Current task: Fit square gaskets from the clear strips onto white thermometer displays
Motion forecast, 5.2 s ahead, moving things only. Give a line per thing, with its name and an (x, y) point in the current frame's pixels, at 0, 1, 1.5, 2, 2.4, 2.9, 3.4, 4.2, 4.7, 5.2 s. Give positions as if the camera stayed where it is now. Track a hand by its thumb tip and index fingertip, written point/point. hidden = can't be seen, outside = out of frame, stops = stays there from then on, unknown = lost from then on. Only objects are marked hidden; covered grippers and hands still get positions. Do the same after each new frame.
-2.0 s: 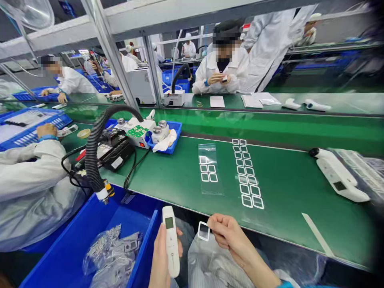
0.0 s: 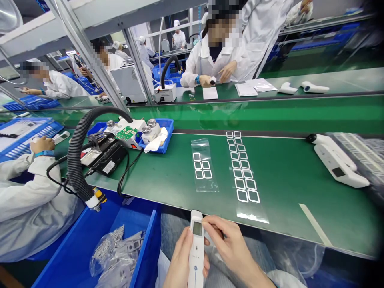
white thermometer: (196, 248) (213, 220) (256, 117) (266, 113) (275, 110) stops
square white gasket: (197, 228) (217, 223) hidden hidden hidden hidden hidden hidden hidden hidden
left hand: (193, 227)/(201, 236) (213, 230)/(213, 228) (201, 144)/(197, 150) (199, 141)/(197, 148) (198, 143)/(196, 149) (195, 144)/(196, 148) stops
right hand: (204, 222)/(200, 228) (228, 230)/(214, 213) (258, 128)/(260, 131) unknown

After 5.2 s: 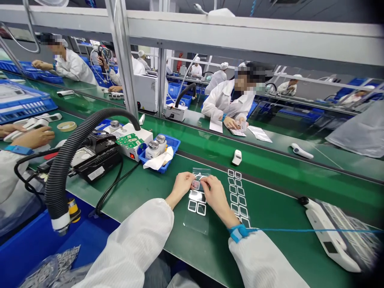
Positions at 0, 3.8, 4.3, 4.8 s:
white thermometer: (330, 240) hidden hidden (110, 286)

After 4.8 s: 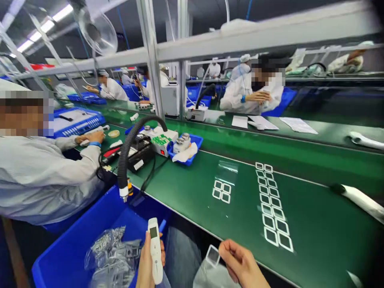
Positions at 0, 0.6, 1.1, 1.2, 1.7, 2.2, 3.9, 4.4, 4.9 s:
white thermometer: (155, 250) (213, 272) (221, 272) (224, 272) (230, 275) (234, 277) hidden (306, 163) (314, 159)
square white gasket: hidden (233, 268) (232, 267) (232, 267) (225, 258) (223, 259) hidden hidden hidden
short clear gasket strip: (223, 187) (223, 187) (223, 187) (223, 187) (223, 187) (223, 187) (223, 187) (223, 187) (233, 182)
left hand: (150, 231)/(160, 234) (196, 246)/(209, 264) (202, 247)/(213, 267) (205, 249)/(214, 268) (212, 254)/(221, 270) (216, 254)/(225, 274) unknown

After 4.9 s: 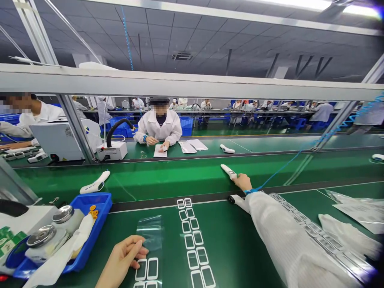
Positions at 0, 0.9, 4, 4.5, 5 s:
white thermometer: (204, 194) (209, 186) hidden hidden hidden
white thermometer: (240, 202) (240, 202) hidden hidden outside
square white gasket: (152, 268) (152, 268) hidden hidden outside
short clear gasket strip: (148, 262) (150, 274) (124, 266) stops

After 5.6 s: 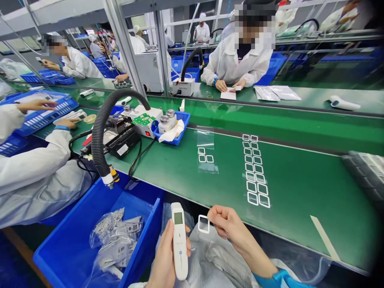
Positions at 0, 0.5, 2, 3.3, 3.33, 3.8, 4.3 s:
white thermometer: (179, 240) (187, 243) (194, 245) (240, 215) (243, 211) (295, 120) (289, 117)
square white gasket: (204, 224) (202, 222) (196, 222) (246, 217) (249, 212) hidden hidden
left hand: (174, 219)/(188, 229) (184, 221)/(193, 229) (193, 222)/(200, 231) (242, 216)/(240, 214) (248, 209)/(243, 209) (246, 151)/(235, 149) (246, 153)/(235, 152)
right hand: (206, 213)/(212, 220) (204, 210)/(211, 221) (201, 213)/(200, 224) (254, 218)/(246, 211) (258, 214)/(251, 208) (291, 127)/(292, 131) (284, 125)/(289, 123)

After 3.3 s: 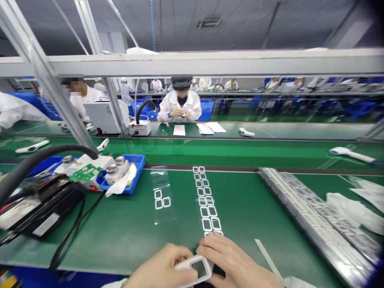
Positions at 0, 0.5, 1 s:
white thermometer: (193, 270) (222, 151) (219, 148)
left hand: (196, 266)/(195, 265) (194, 187)/(188, 184) (194, 188)/(189, 186)
right hand: (207, 269)/(199, 263) (222, 157)/(223, 160) (218, 155)/(221, 153)

